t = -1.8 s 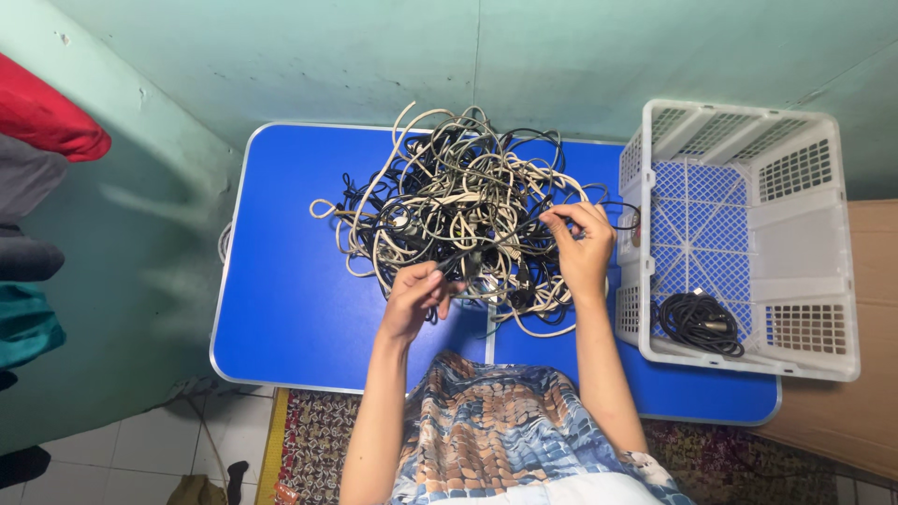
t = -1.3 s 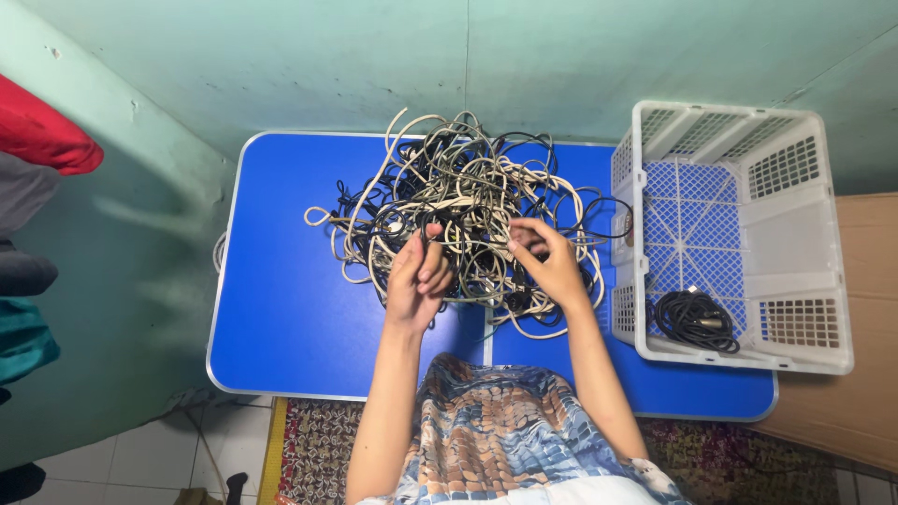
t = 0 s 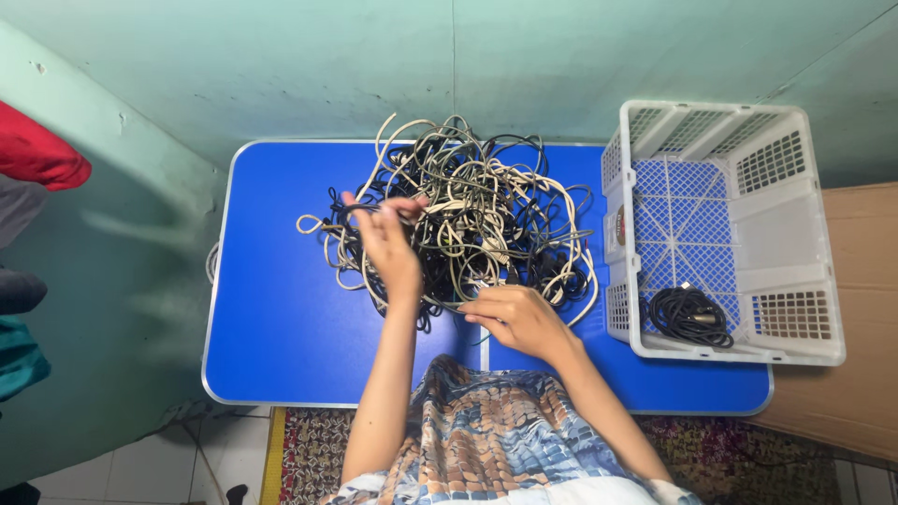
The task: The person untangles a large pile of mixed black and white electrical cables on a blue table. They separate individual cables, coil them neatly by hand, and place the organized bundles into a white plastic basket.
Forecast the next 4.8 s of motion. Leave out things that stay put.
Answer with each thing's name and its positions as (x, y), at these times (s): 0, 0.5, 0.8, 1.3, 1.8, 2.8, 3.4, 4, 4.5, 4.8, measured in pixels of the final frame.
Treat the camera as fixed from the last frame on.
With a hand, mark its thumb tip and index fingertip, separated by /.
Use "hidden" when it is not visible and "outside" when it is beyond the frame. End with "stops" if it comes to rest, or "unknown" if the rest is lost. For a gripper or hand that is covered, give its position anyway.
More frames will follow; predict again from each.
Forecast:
long black cable: (386, 224) (455, 285) (394, 250) (450, 240) (388, 260) (386, 253) (372, 225) (362, 233) (479, 300) (360, 240)
left hand: (385, 206)/(354, 186) (435, 253)/(467, 262) (339, 228)/(372, 199) (465, 232)/(456, 220) (345, 240)/(350, 260) (326, 223)/(340, 243) (368, 199)/(384, 224) (294, 205)/(321, 210) (458, 266)/(474, 304) (297, 216)/(314, 226)
right hand: (473, 317)/(466, 308) (488, 239)/(490, 239) (481, 266)/(487, 260) (477, 288)/(482, 281) (561, 238)/(566, 244) (468, 222)/(462, 224) (488, 294)/(483, 285) (488, 273)/(483, 265) (500, 247)/(499, 244) (503, 274)/(502, 275)

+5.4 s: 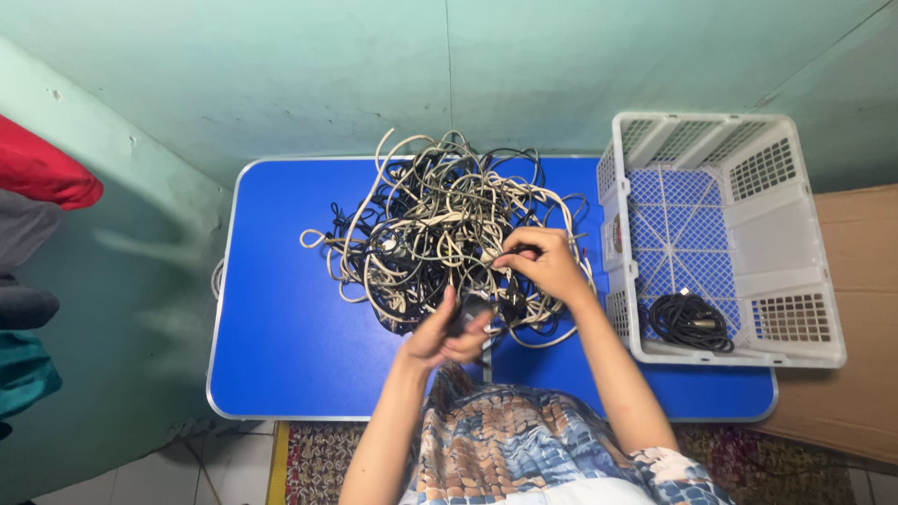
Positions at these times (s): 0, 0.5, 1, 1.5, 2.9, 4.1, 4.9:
long black cable: (470, 314) (393, 259) (481, 306) (479, 308) (467, 296) (469, 294) (461, 285)
left hand: (444, 278)/(465, 325) (360, 233)/(392, 245) (475, 295)/(476, 324) (476, 271)/(469, 292) (442, 262)/(445, 286) (467, 273)/(464, 277) (455, 264)/(450, 261)
right hand: (502, 262)/(505, 257) (477, 329)/(463, 310) (470, 279)/(475, 283) (483, 268)/(490, 272) (470, 308)/(465, 290) (492, 275)/(491, 270) (473, 301)/(469, 281)

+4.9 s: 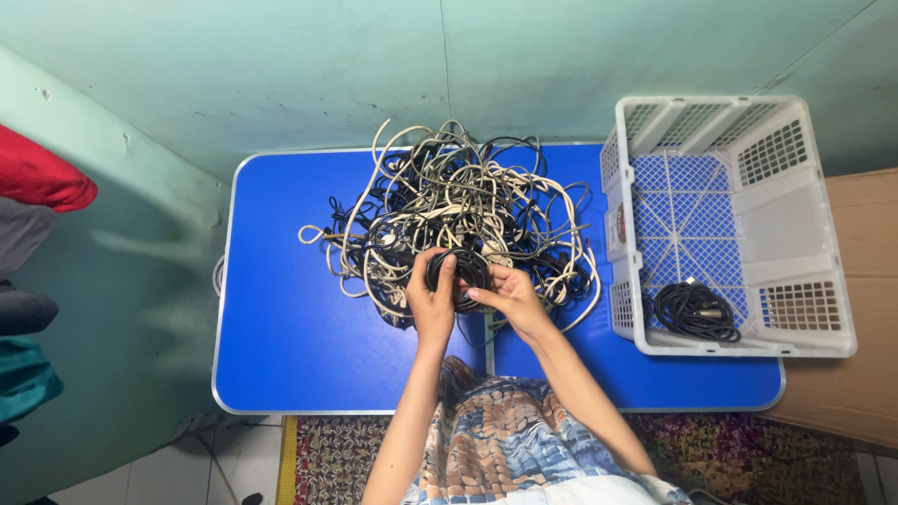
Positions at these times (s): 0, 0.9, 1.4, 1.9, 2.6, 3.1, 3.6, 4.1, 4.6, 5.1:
long black cable: (459, 279) (463, 281) (464, 274) (460, 266) (451, 279) (452, 275) (455, 279) (508, 256) (686, 267) (681, 305)
left hand: (451, 259)/(446, 255) (455, 257)/(452, 258) (452, 258)/(460, 262) (437, 250)/(449, 259) (422, 254)/(431, 252) (431, 250)/(435, 249) (441, 249)/(444, 251) (486, 221)/(495, 215) (496, 232)/(506, 232) (497, 247)/(505, 244)
right hand: (472, 294)/(466, 274) (468, 304)/(467, 280) (479, 280)/(480, 254) (467, 286)/(476, 280) (474, 282)/(481, 272) (486, 270)/(488, 270) (493, 270)/(479, 258) (529, 264)/(527, 246) (708, 275)/(707, 261) (704, 298)/(697, 285)

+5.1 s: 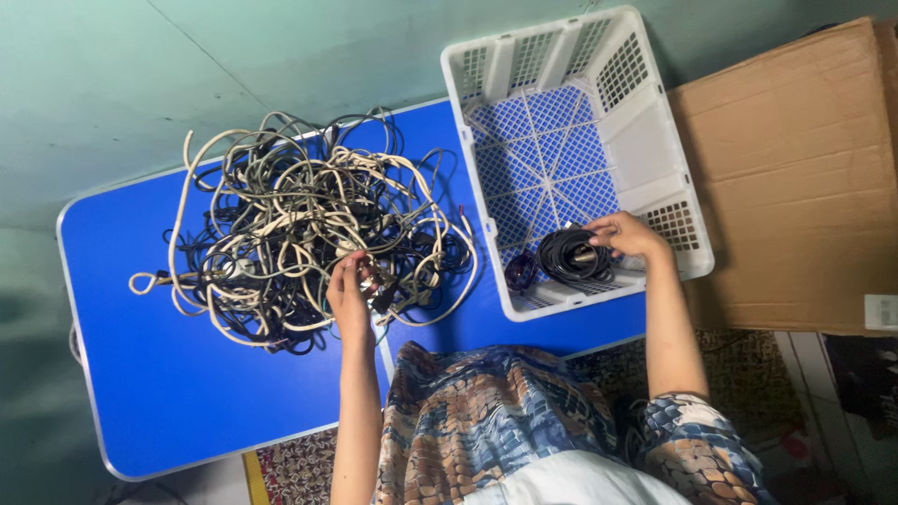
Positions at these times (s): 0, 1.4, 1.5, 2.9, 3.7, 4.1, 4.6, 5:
tangled pile of black and white cables: (309, 233) (314, 245) (319, 242) (283, 243) (310, 238) stops
left hand: (351, 261)/(362, 253) (306, 336)/(277, 334) (300, 331)/(273, 331) (260, 271)/(252, 258) (206, 266)/(193, 260) (250, 277)/(230, 261) (372, 307)/(369, 285) (341, 299)/(340, 279)
right hand: (589, 243)/(583, 230) (381, 304)/(376, 258) (403, 307)/(390, 260) (341, 268)/(348, 240) (425, 205)/(430, 190) (445, 269)/(462, 234) (441, 302)/(439, 278) (463, 297)/(457, 270)

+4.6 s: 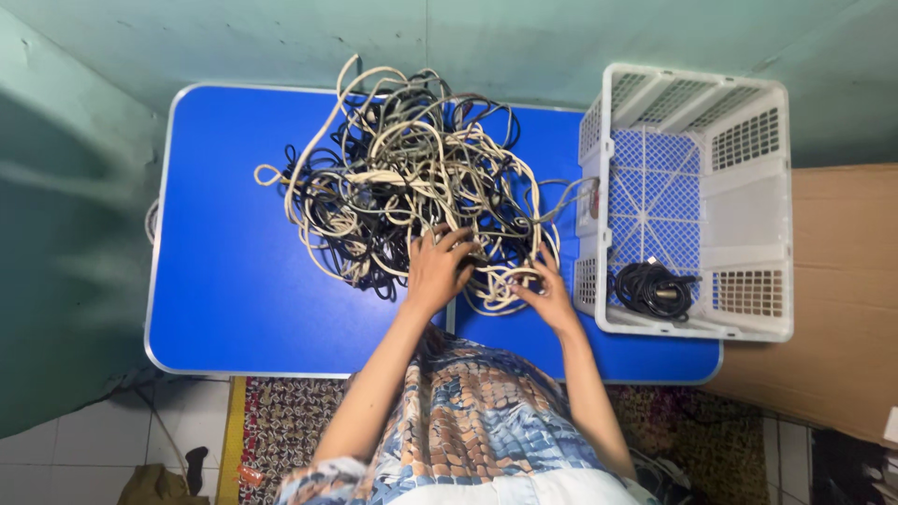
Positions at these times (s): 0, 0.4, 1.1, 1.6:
small looped black cable: hidden hidden (528, 248) (578, 271)
left hand: (468, 269)/(474, 247) (431, 252)/(438, 233) (344, 241)/(337, 217) (393, 231)/(386, 213)
right hand: (513, 289)/(518, 266) (539, 290)/(541, 264) (528, 275)/(536, 266) (606, 269)/(599, 269)

